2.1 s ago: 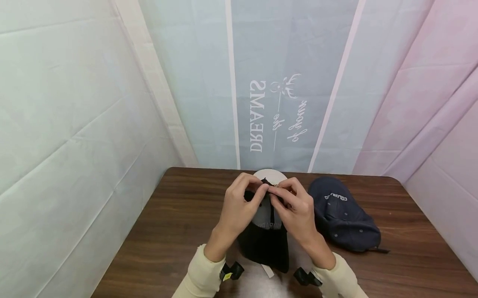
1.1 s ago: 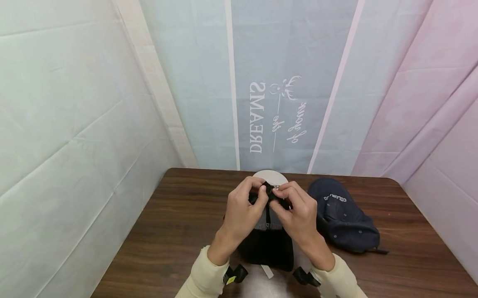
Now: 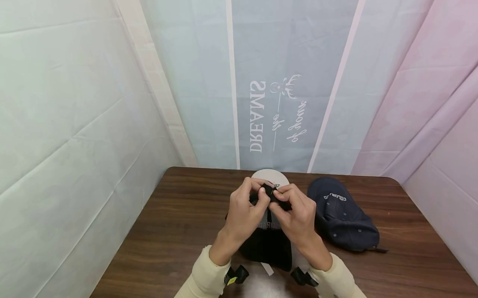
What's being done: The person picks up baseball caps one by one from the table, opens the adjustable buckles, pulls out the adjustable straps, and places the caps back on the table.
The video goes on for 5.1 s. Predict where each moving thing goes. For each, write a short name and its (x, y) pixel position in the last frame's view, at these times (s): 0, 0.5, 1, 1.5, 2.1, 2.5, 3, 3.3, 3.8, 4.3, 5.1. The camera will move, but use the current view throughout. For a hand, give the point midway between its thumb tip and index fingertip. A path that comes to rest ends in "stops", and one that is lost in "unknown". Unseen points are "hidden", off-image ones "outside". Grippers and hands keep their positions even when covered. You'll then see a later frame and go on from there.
left hand: (267, 194) (266, 194) (262, 187) (264, 183) (274, 189) (271, 192) (269, 193) (264, 192) (268, 189) (268, 191) (267, 196)
right hand: (279, 199) (280, 200) (286, 194) (282, 190) (281, 193) (281, 195) (283, 195) (289, 194) (284, 193) (282, 195) (288, 191)

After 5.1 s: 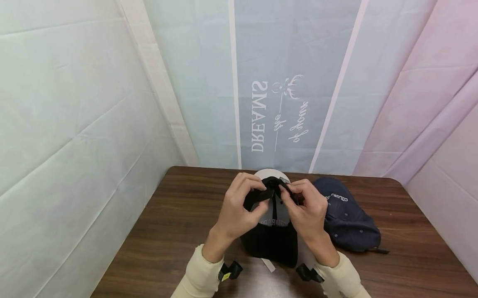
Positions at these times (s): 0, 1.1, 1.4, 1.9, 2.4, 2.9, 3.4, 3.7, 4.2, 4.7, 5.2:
black baseball cap: (270, 223) (269, 222) (266, 218) (250, 214) (232, 206) (223, 194) (224, 177) (226, 184) (223, 190) (225, 196) (226, 196)
left hand: (268, 195) (264, 192) (253, 184) (237, 181) (221, 178) (208, 175) (210, 180) (214, 188) (214, 199) (218, 212) (219, 196)
right hand: (290, 190) (288, 193) (283, 196) (274, 204) (267, 212) (258, 203) (254, 188) (254, 191) (250, 197) (250, 203) (251, 207)

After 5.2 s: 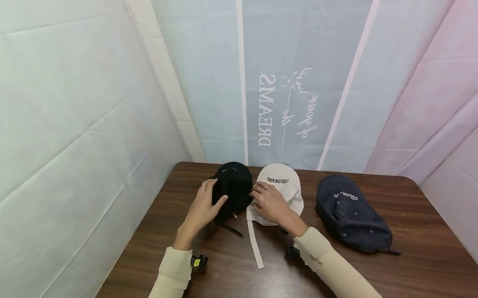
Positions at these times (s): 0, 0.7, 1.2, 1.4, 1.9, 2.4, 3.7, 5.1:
left hand: (224, 190) (229, 191) (236, 194) (245, 195) (273, 201) (301, 213) (346, 220) (335, 209)
right hand: (255, 202) (259, 204) (272, 208) (281, 207) (309, 204) (334, 204) (367, 224) (357, 218)

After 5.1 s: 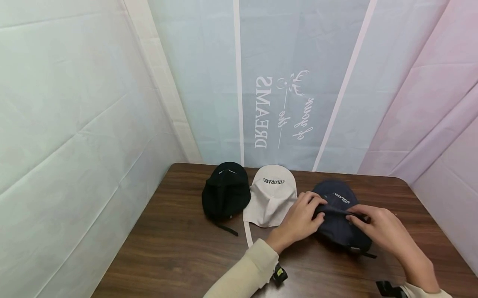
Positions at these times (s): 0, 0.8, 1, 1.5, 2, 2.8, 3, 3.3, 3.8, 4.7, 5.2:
navy baseball cap with white lettering: (341, 216) (334, 213) (331, 211) (329, 205) (322, 201) (317, 196) (317, 197) (318, 201) (321, 230) (302, 231) (292, 232)
left hand: (331, 210) (328, 220) (326, 224) (331, 226) (326, 217) (319, 203) (322, 203) (327, 202) (326, 198) (305, 190) (300, 193)
right hand: (352, 219) (349, 201) (347, 198) (346, 190) (340, 190) (333, 210) (335, 207) (343, 200) (346, 201) (315, 205) (310, 200)

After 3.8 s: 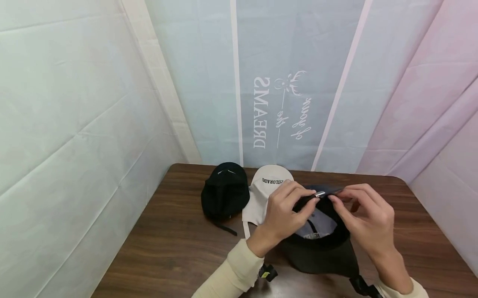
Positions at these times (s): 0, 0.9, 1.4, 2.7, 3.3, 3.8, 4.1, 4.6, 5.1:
navy baseball cap with white lettering: (317, 228) (299, 229) (289, 231) (288, 232) (289, 232) (288, 233) (286, 231) (276, 230) (277, 232)
left hand: (323, 197) (302, 189) (297, 191) (293, 192) (293, 194) (292, 195) (279, 185) (272, 184) (282, 192)
right hand: (343, 200) (312, 204) (307, 199) (300, 198) (302, 204) (303, 207) (302, 208) (291, 202) (291, 202)

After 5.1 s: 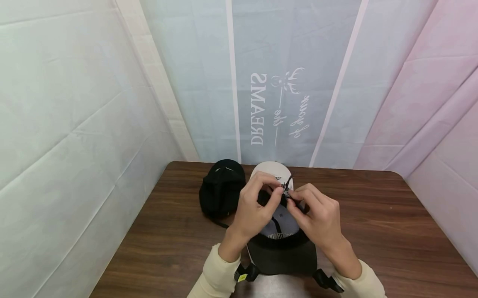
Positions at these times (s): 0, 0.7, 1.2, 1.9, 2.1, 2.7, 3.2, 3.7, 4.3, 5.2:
left hand: (286, 189) (286, 195) (284, 197) (275, 192) (283, 193) (284, 195) (281, 197) (273, 192) (274, 194) (265, 187)

